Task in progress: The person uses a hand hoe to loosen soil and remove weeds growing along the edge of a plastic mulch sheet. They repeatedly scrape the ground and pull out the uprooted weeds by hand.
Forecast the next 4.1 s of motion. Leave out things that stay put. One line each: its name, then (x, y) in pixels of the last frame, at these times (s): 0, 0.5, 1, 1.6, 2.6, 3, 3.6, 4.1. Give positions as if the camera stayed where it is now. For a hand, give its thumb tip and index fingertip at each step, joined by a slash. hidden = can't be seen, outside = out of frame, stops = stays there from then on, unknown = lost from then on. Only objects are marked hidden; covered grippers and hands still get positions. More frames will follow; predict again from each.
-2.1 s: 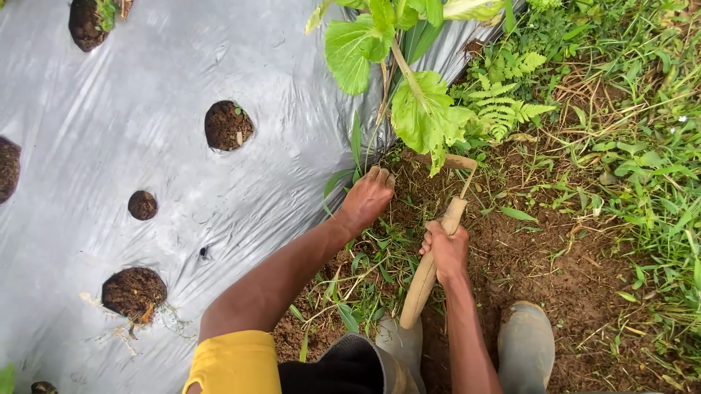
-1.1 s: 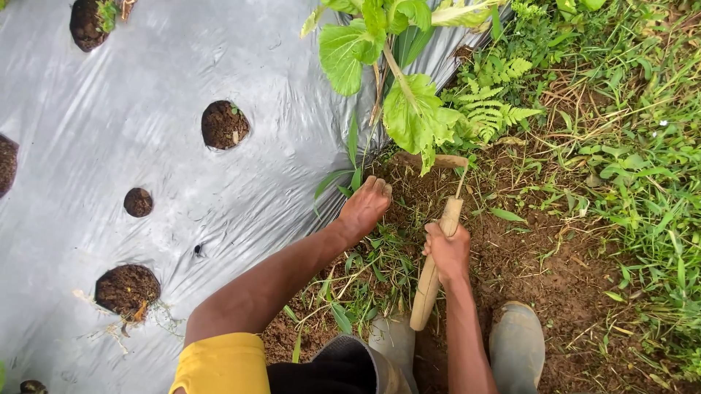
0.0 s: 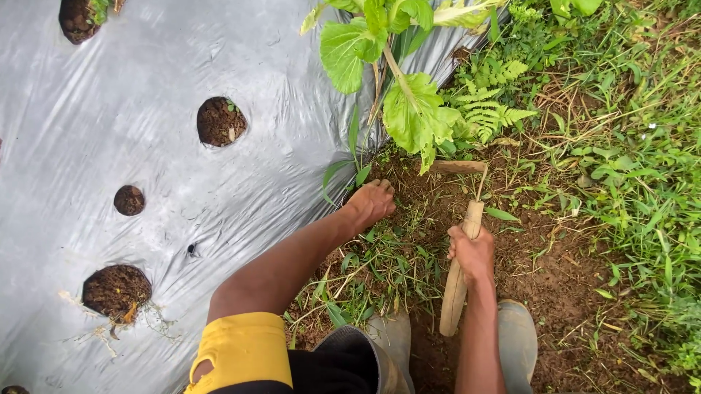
hand hoe with wooden handle: (469, 233) (481, 232) (481, 229) (449, 229) (449, 217) (424, 231) (484, 229) (506, 236)
long-bladed grass weed: (350, 164) (353, 200) (340, 274) (345, 283) stops
left hand: (387, 208)/(394, 198) (408, 228)/(411, 232) (402, 242)/(396, 229) (386, 197)/(389, 191) (391, 172)/(394, 169) (389, 189)/(391, 187) (386, 223)/(400, 210) (408, 191)/(443, 179)
right hand: (453, 231)/(453, 231) (466, 227)/(467, 228) (466, 225)/(466, 225) (433, 223)/(434, 227) (430, 214)/(428, 218) (414, 228)/(410, 230) (469, 225)/(467, 227) (490, 230)/(488, 233)

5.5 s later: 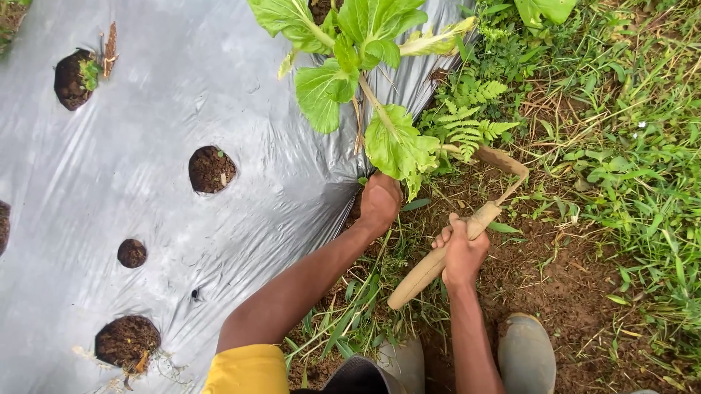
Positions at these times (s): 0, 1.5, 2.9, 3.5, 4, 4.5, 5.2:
hand hoe with wooden handle: (471, 227) (470, 241) (443, 257) (450, 254) (450, 304) (442, 310) (526, 293)
wilted yellow leaf: (447, 149) (438, 183) (416, 232) (416, 232) (416, 232) (428, 256) (412, 249)
left hand: (399, 188)/(395, 199) (417, 209)/(418, 203) (379, 260)/(372, 247) (390, 241)/(395, 223) (394, 256)/(399, 234) (411, 277)/(420, 235) (400, 253)/(398, 236)
right hand: (451, 219)/(451, 223) (457, 233)/(456, 237) (434, 248)/(433, 253) (443, 244)/(439, 252) (438, 297)/(435, 303) (431, 303)/(432, 307) (511, 278)/(509, 284)

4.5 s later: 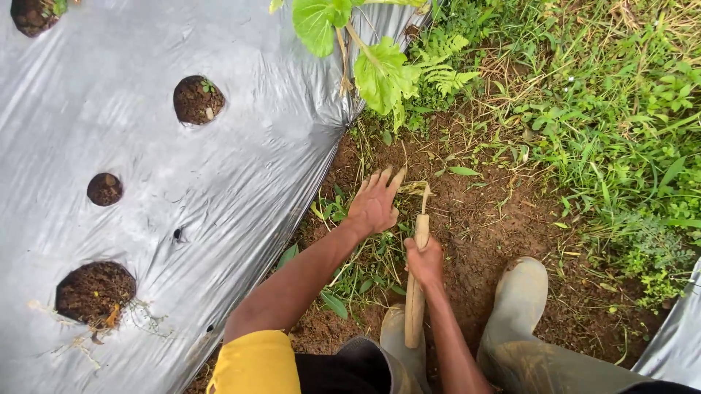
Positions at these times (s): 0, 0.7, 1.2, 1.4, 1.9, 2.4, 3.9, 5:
hand hoe with wooden handle: (419, 247) (493, 209) (458, 228) (473, 223) (451, 217) (447, 206) (472, 213) (447, 230)
wilted yellow leaf: (407, 189) (390, 194) (364, 188) stops
left hand: (393, 209)/(400, 171) (379, 198)/(375, 185) (430, 196)/(449, 165) (431, 204)/(445, 185) (426, 198)/(426, 189) (405, 203)/(405, 210) (417, 225)/(415, 204) (404, 223)/(395, 218)
right hand: (410, 242)/(410, 247) (479, 199)/(478, 205) (453, 217)/(449, 225) (464, 210)/(462, 219) (445, 206)/(442, 214) (438, 195)/(436, 201) (462, 198)/(459, 208) (438, 215)/(436, 222)

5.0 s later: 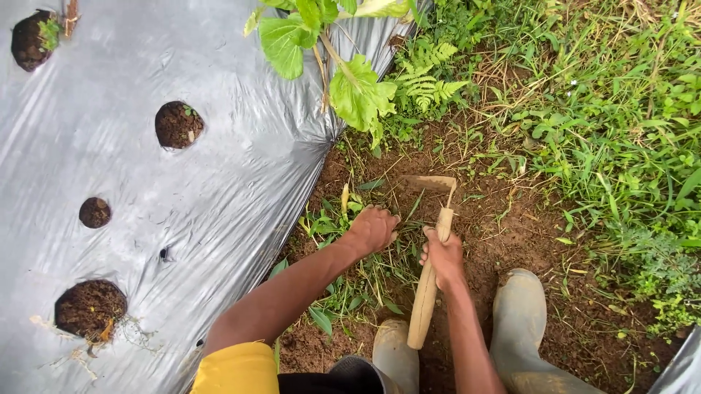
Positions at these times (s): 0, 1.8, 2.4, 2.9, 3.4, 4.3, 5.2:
hand hoe with wooden handle: (438, 243) (469, 253) (469, 253) (466, 250) (453, 183) (434, 184) (410, 185)
bunch of uprooted weeds: (350, 263) (353, 262) (360, 264) (341, 248) stops
left hand: (397, 234)/(389, 227) (381, 232)/(378, 230) (401, 233)/(390, 228) (387, 187)/(405, 162) (359, 179)/(377, 145) (364, 155)/(372, 139) (363, 155)/(362, 160)

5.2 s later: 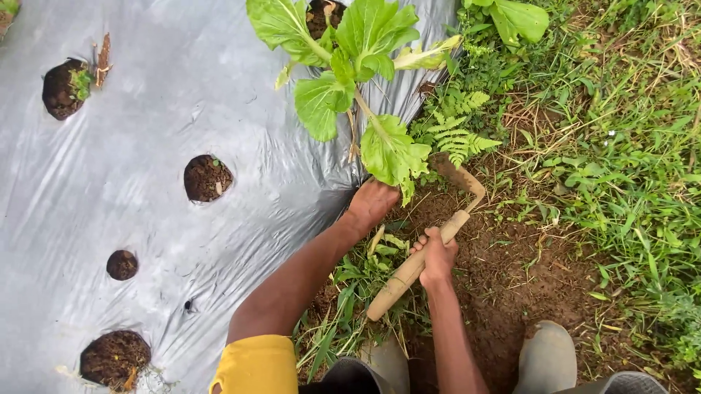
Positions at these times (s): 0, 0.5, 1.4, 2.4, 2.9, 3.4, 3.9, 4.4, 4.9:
hand hoe with wooden handle: (438, 238) (439, 243) (455, 238) (422, 242) (457, 240) (474, 236) (457, 240) (444, 240) (436, 246)
left hand: (386, 197)/(385, 202) (386, 196)/(385, 201) (386, 215)/(394, 204) (378, 210)/(388, 206) (393, 215)/(400, 197) (402, 216)/(397, 215) (411, 217)/(400, 222) (397, 220)/(396, 214) (382, 225)/(387, 219)
right hand: (424, 231)/(426, 234) (427, 237)/(428, 236) (440, 237)/(444, 234) (412, 240)/(413, 239) (442, 235)/(447, 235) (458, 230)/(462, 230) (440, 235)/(442, 233) (434, 239)/(438, 236) (431, 241)/(432, 239)

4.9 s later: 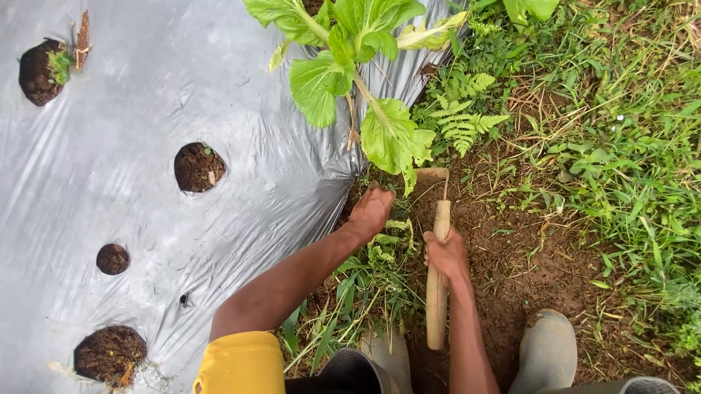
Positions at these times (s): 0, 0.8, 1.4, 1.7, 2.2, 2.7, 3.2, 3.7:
hand hoe with wooden handle: (440, 239) (450, 241) (447, 234) (442, 237) (448, 242) (458, 242) (451, 236) (453, 243)
left hand: (384, 218)/(389, 211) (384, 206)/(395, 186) (382, 200)/(383, 199) (381, 213)/(384, 208) (382, 230)/(385, 221) (378, 203)/(371, 200) (377, 232)/(380, 223) (380, 216)/(379, 207)

